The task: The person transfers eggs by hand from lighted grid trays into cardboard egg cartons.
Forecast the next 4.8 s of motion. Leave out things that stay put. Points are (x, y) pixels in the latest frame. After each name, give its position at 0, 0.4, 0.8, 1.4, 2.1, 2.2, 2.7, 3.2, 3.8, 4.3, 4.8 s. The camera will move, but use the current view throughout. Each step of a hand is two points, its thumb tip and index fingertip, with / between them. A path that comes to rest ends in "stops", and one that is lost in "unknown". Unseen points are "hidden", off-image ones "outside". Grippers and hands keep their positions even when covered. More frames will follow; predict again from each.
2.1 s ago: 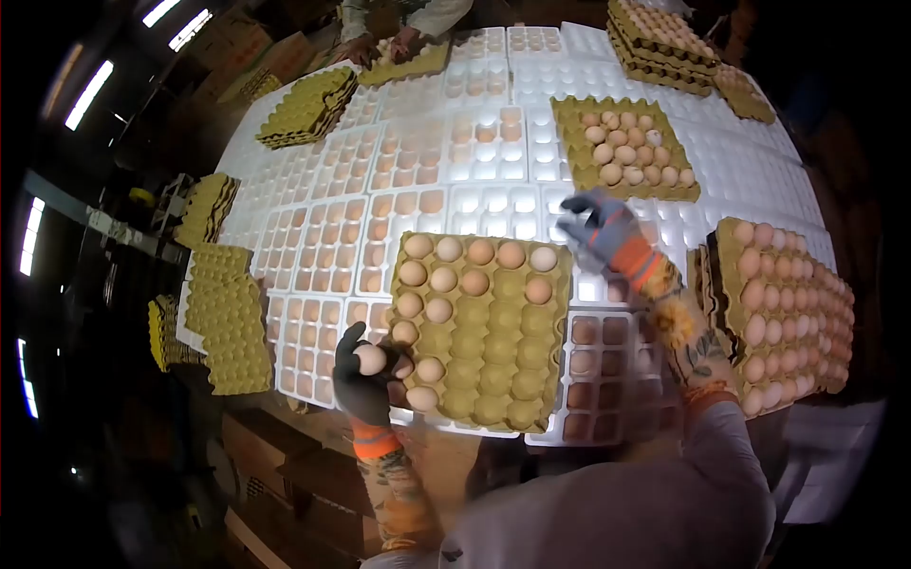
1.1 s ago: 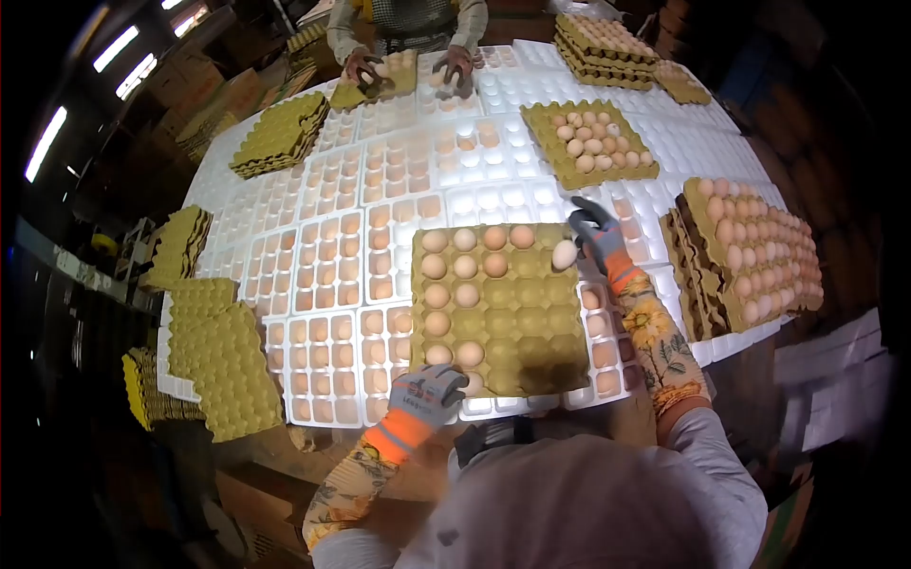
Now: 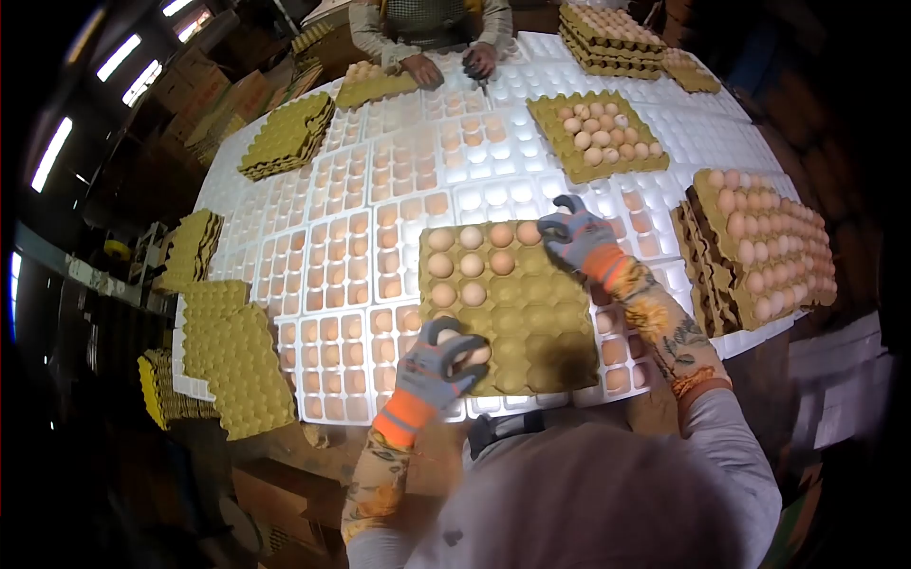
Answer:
brown egg: (528, 232) (541, 187) hidden hidden hidden hidden hidden hidden hidden hidden hidden
light brown egg: (477, 351) (470, 316) hidden hidden hidden hidden hidden hidden hidden hidden hidden
cream egg: (471, 236) (471, 236) (471, 236) (471, 236) (451, 226) (448, 224) hidden hidden hidden hidden hidden
brown egg: (501, 235) (501, 235) (501, 235) (501, 235) (501, 235) (498, 235) (502, 254) hidden hidden hidden hidden
light brown egg: (471, 265) (471, 265) (471, 265) (471, 265) (471, 265) (471, 265) (471, 265) (471, 260) (533, 214) hidden hidden
light brown egg: (473, 293) (473, 293) (473, 293) (473, 293) (473, 293) (473, 293) (466, 284) (446, 293) (396, 270) (472, 163) (486, 148)
left hand: (469, 365)/(472, 336) (471, 320)/(461, 291) (467, 195)/(461, 179) (486, 165)/(491, 147) (475, 233)/(482, 207) (448, 219)/(449, 199) (456, 287)/(457, 258) (458, 292)/(429, 288) (382, 265)/(394, 244) (458, 148)/(481, 159) (482, 148)/(491, 156)
right hand: (551, 244)/(543, 222) (539, 205)/(545, 186) (507, 173)/(504, 159) (497, 128)/(494, 124) (509, 239)/(500, 217) (509, 244)/(501, 222) (500, 250)/(495, 241) (475, 270)/(466, 247) (536, 221)/(541, 207) (530, 176)/(526, 162) (499, 139)/(495, 123)

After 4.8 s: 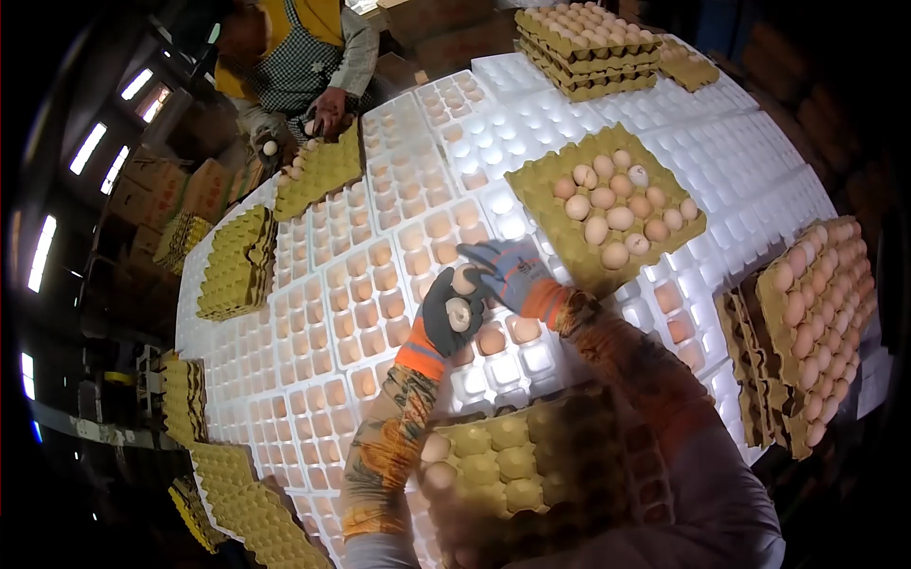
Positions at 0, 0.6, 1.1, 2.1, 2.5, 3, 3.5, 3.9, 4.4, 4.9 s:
brown egg: (434, 448) (434, 448) (434, 448) (434, 448) (434, 448) (459, 463) (622, 404) hidden hidden hidden
brown egg: (440, 477) hidden hidden (423, 560) hidden hidden hidden hidden hidden hidden
light brown egg: (467, 548) (467, 548) (467, 548) (467, 548) (467, 548) (467, 548) (466, 561) (465, 558) (575, 343) hidden
left hand: (459, 282)/(474, 284) (453, 218)/(454, 211) (537, 247)/(526, 215) (410, 567)/(399, 547) outside outside outside/(451, 562) outside/(459, 551) (579, 364)/(566, 329) (518, 343)/(524, 324)
right hand: (479, 279)/(468, 249) (471, 304)/(470, 290) (608, 375)/(607, 342) (421, 469)/(414, 435) (434, 488)/(431, 461) (455, 522)/(449, 490) (638, 461)/(624, 444) (626, 352)/(634, 327) (677, 327)/(680, 307) (651, 337)/(650, 316)

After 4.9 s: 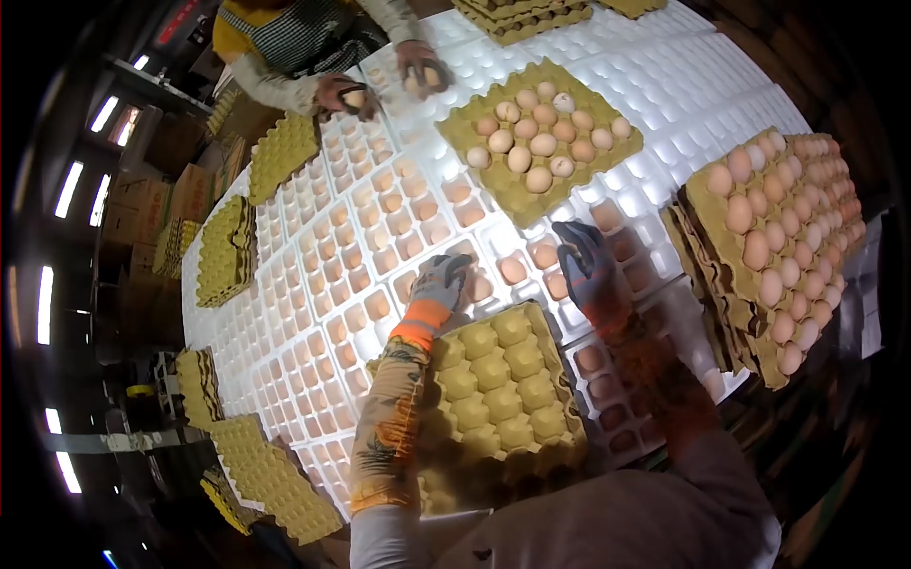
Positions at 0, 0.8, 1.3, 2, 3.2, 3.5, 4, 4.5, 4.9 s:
olive cardboard egg tray: (484, 413) (420, 414) (276, 499) (276, 496) (238, 466) stops
olive cardboard egg tray: hidden hidden (421, 459) (418, 437) (486, 398) (429, 440) (342, 479) stops
pale egg: hidden hidden hidden hidden (525, 335) (454, 375) (338, 431) (334, 440) (334, 440)
pale egg: hidden hidden hidden hidden (500, 341) (426, 385) (323, 444) stops
left hand: (454, 272)/(458, 255) (347, 542)/(336, 501) (317, 546)/(310, 544) (292, 547)/(285, 543) (408, 447)/(401, 432) (359, 495)/(353, 479) (308, 501)/(294, 491) (344, 514)/(336, 499) (353, 533)/(345, 524)
right hand: (568, 251)/(561, 229) (534, 440)/(531, 409) (366, 534)/(345, 520) (385, 486)/(381, 473) (545, 364)/(558, 367) (481, 426)/(485, 415) (350, 488)/(357, 466) (340, 494)/(333, 479) (361, 508)/(356, 496)

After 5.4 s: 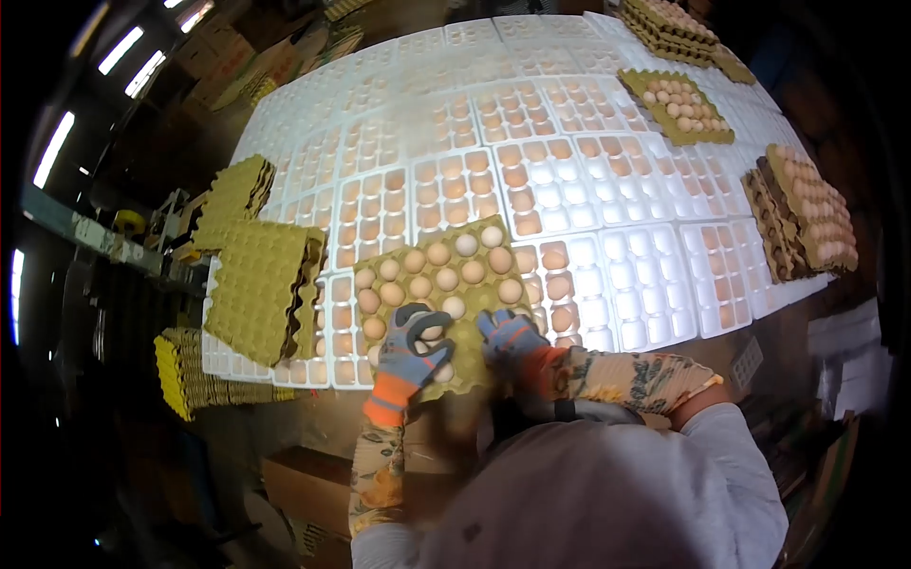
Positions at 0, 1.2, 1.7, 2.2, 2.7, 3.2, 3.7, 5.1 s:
pale egg: (491, 236) (491, 236) (491, 236) (491, 236) (491, 236) (489, 235) (612, 197) hidden
left hand: (445, 346)/(440, 315) (540, 168)/(532, 158) (517, 212)/(511, 190) (529, 366)/(526, 337) (515, 346)/(505, 317) (499, 320)/(498, 285) (482, 268)/(467, 249) (497, 307)/(481, 280)
right hand: (488, 355)/(487, 340) (573, 151)/(562, 134) (555, 158)/(549, 142) (515, 285)/(504, 275) (508, 278)/(500, 250) (499, 246)/(491, 227) (607, 201)/(617, 188) (597, 187)/(590, 178)

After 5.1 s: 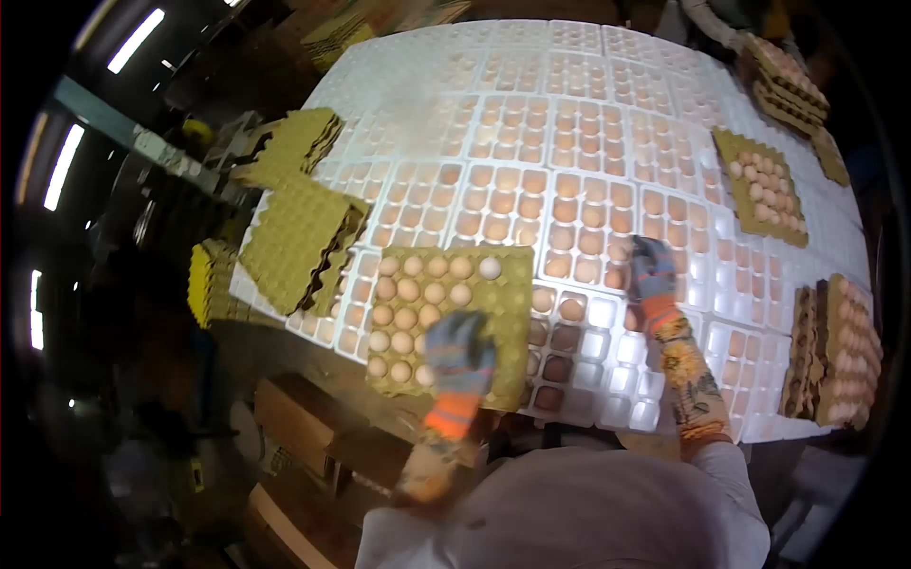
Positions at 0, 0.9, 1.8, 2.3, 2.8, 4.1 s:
pale egg: (490, 267) (490, 267) (457, 268) hidden hidden hidden
left hand: (488, 346)/(480, 319) (357, 366)/(363, 349) (372, 336)/(378, 305) (427, 329)/(425, 303) (510, 373)/(504, 336) (414, 375)/(405, 353)
right hand: (640, 256)/(636, 244) (556, 276)/(566, 259) (464, 297)/(455, 279) (459, 271)/(460, 254) (600, 318)/(622, 298) (513, 345)/(513, 324)

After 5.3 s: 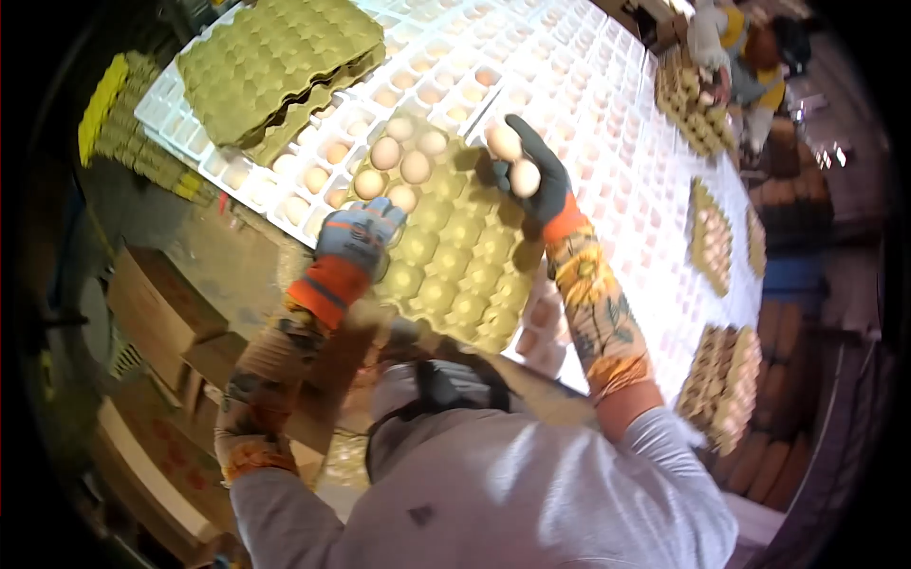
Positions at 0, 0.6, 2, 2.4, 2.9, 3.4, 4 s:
left hand: (385, 235)/(398, 215) (391, 205)/(401, 183) (647, 337)/(654, 323) (631, 344)/(649, 312) (578, 337)/(583, 305) (589, 328)/(590, 295) (604, 324)/(601, 292)
right hand: (516, 139)/(499, 126) (428, 148)/(437, 130) (668, 316)/(671, 301) (661, 371)/(666, 360) (674, 377)/(680, 365) (669, 369)/(675, 356) (666, 371)/(674, 355)

